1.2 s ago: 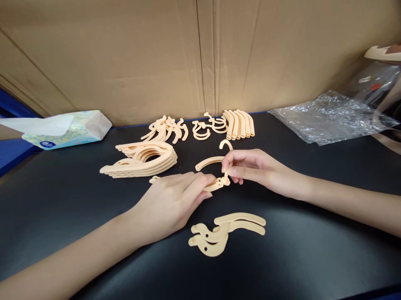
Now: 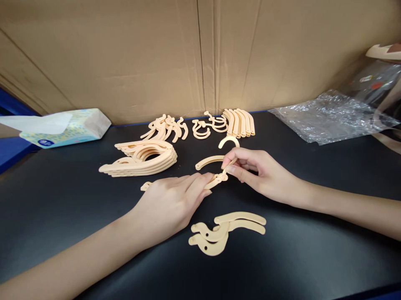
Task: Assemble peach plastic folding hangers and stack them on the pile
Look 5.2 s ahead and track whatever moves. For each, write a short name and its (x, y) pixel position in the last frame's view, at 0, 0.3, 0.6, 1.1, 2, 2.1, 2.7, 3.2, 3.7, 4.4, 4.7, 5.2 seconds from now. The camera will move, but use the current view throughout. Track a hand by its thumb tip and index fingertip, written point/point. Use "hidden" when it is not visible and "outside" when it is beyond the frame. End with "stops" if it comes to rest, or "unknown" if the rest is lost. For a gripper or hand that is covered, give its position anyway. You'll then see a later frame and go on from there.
peach plastic hanger hook: (237, 148) (237, 148) (236, 148) (236, 149) (235, 150) (235, 150) (235, 149) (212, 143) (200, 141) (202, 144) (202, 144) (202, 149)
curved peach hanger arm: (187, 187) (187, 188) (186, 189) (185, 190) (185, 190) (185, 190) (185, 192) (185, 190) (173, 198) (175, 200) (175, 200) (179, 202)
curved peach hanger arm: (221, 157) (221, 157) (221, 157) (221, 157) (221, 157) (221, 157) (221, 157) (221, 157) (218, 157) (228, 169) (231, 170) (232, 179)
left hand: (210, 191)/(210, 180) (210, 190)/(210, 179) (209, 191)/(210, 180) (210, 190)/(210, 177) (211, 189)/(210, 179) (210, 190)/(210, 179) (208, 189)/(210, 176) (204, 183)/(208, 173) (202, 175)/(208, 158) (202, 166)/(207, 173) (202, 168)/(207, 174) (206, 175)/(213, 169)
right hand: (225, 168)/(226, 173) (224, 169)/(225, 173) (224, 168)/(225, 173) (224, 169)/(224, 174) (224, 171)/(223, 177) (223, 171)/(223, 176) (223, 171)/(220, 176) (230, 168)/(219, 162) (233, 169)/(208, 168) (224, 170)/(217, 173) (233, 168)/(222, 175) (232, 172)/(220, 171)

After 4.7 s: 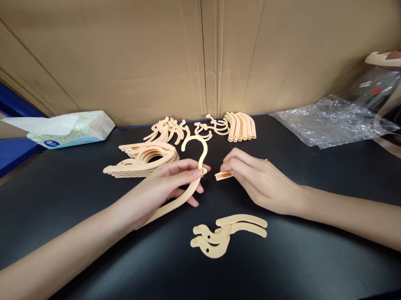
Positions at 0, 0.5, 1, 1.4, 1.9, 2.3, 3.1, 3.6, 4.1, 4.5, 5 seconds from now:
peach plastic hanger hook: (205, 147) (205, 152) (210, 151) (201, 153) (210, 153) (212, 157) stops
curved peach hanger arm: (178, 202) (182, 204) (183, 204) (183, 205) (181, 205) (179, 209) (181, 209) (183, 208) (187, 206) (188, 196) (188, 198)
curved peach hanger arm: (233, 172) (234, 181) (239, 181) (238, 184) (235, 185) (235, 184) (236, 190) (237, 191) (238, 191) (238, 186) (239, 188)
left hand: (205, 170)/(209, 176) (208, 177)/(215, 171) (210, 177)/(217, 170) (209, 178)/(209, 180) (208, 171)/(216, 172) (210, 176)/(218, 177) (213, 180)/(216, 186) (216, 181)/(218, 186) (215, 180)/(218, 190) (217, 186)/(219, 187) (210, 189)/(204, 199)
right hand: (235, 171)/(224, 178) (234, 174)/(222, 173) (226, 186)/(224, 180) (226, 186)/(232, 189) (222, 190)/(219, 186) (222, 190)/(223, 184) (221, 196)/(224, 189) (222, 198)/(223, 191) (222, 197)/(224, 192) (223, 190)/(225, 187) (224, 192)/(225, 190)

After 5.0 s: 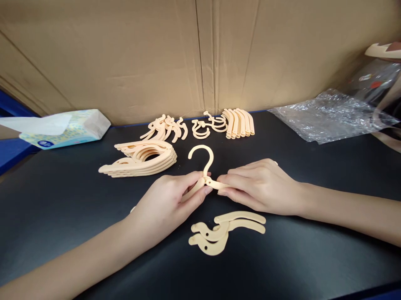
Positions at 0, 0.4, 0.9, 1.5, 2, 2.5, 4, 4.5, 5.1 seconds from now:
peach plastic hanger hook: (211, 155) (213, 155) (214, 155) (216, 157) (219, 160) (219, 160) (219, 164) stops
curved peach hanger arm: (185, 197) (178, 198) (176, 198) (177, 198) (181, 199) stops
curved peach hanger arm: (236, 185) (237, 185) (237, 185) (237, 185) (238, 181) (236, 180) (228, 168) (220, 165) (219, 165)
left hand: (208, 187)/(202, 197) (205, 188)/(200, 198) (205, 189)/(205, 193) (205, 190)/(205, 194) (206, 192)/(199, 203) (206, 191)/(197, 203) (206, 196)/(196, 208) (208, 199)/(211, 199) (208, 199)/(207, 204)
right hand: (221, 190)/(223, 187) (222, 190)/(222, 188) (223, 190)/(223, 191) (222, 191)/(225, 191) (221, 189)/(226, 187) (221, 188)/(225, 185) (221, 186)/(219, 183) (221, 193)/(214, 182) (221, 195)/(210, 179)

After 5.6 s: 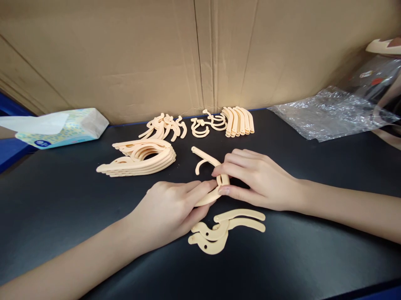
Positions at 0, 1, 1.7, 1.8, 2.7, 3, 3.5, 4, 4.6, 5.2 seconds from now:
peach plastic hanger hook: (212, 162) (214, 154) (219, 160) (219, 160) (221, 160) stops
curved peach hanger arm: (194, 203) (206, 198) (225, 180) (225, 180) (226, 177) (227, 177) (221, 180) stops
curved peach hanger arm: (215, 163) (218, 151) (220, 154) (220, 154) (222, 154) stops
swan-shaped peach hanger extension: (224, 221) (224, 221) (224, 221) (224, 221) (224, 221) (224, 221) (224, 221) (224, 221) (224, 216) (219, 203)
left hand: (208, 199)/(214, 194) (213, 201)/(218, 186) (205, 188)/(207, 185) (205, 187)/(205, 186) (199, 184)/(206, 181) (202, 184)/(209, 180) (202, 185)/(209, 178) (219, 239)/(221, 223) (219, 230)/(221, 222) (213, 206)/(216, 208)
right hand: (218, 191)/(216, 179) (232, 166)/(228, 172) (239, 154)/(233, 162) (238, 154)/(233, 162) (238, 154)/(237, 160) (238, 154)/(235, 158) (232, 180)/(230, 185) (234, 177)/(234, 185) (233, 175)/(233, 185) (240, 179)/(236, 190)

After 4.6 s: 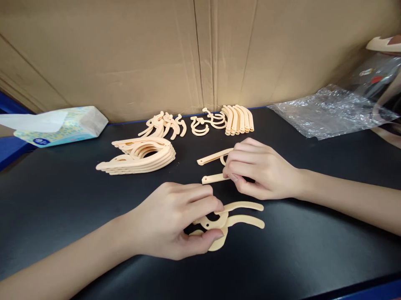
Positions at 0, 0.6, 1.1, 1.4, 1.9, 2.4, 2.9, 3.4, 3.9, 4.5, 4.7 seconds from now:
swan-shaped peach hanger extension: (224, 213) (218, 200) (219, 194) (214, 185) (210, 181) (203, 179) stops
left hand: (218, 227)/(220, 219) (213, 203)/(216, 206) (208, 195)/(212, 198) (206, 184)/(207, 189) (203, 173)/(199, 173) (199, 166)/(195, 163) (207, 179)/(199, 164) (205, 175)/(197, 156) (206, 177)/(201, 158) (205, 178)/(203, 163) (206, 179)/(204, 167)
right hand: (232, 172)/(233, 182) (239, 177)/(235, 187) (224, 188)/(237, 189) (224, 185)/(237, 187) (221, 200)/(233, 188) (222, 194)/(231, 188) (223, 192)/(232, 189) (223, 199)/(227, 190) (224, 199)/(226, 192) (226, 188)/(232, 190) (228, 186)/(234, 190)

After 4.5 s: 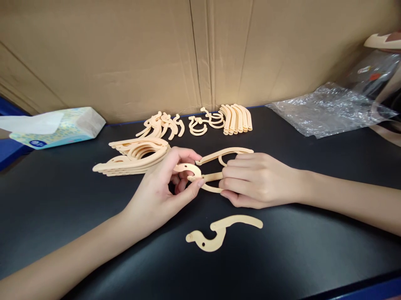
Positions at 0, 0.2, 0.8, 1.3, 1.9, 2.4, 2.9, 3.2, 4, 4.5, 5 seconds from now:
left hand: (202, 178)/(201, 164) (203, 179)/(202, 167) (203, 178)/(201, 168) (203, 180)/(201, 169) (203, 178)/(200, 168) (203, 178)/(200, 168) (203, 177)/(200, 168) (204, 178)/(200, 169) (204, 178)/(199, 169) (202, 177)/(198, 167) (200, 171)/(199, 173)
right hand: (224, 188)/(230, 190) (225, 186)/(232, 190) (225, 185)/(236, 191) (227, 185)/(240, 193) (226, 185)/(240, 193) (226, 186)/(237, 192) (225, 187)/(235, 192) (225, 187)/(238, 192) (229, 184)/(228, 192) (224, 187)/(228, 188) (228, 189)/(234, 191)

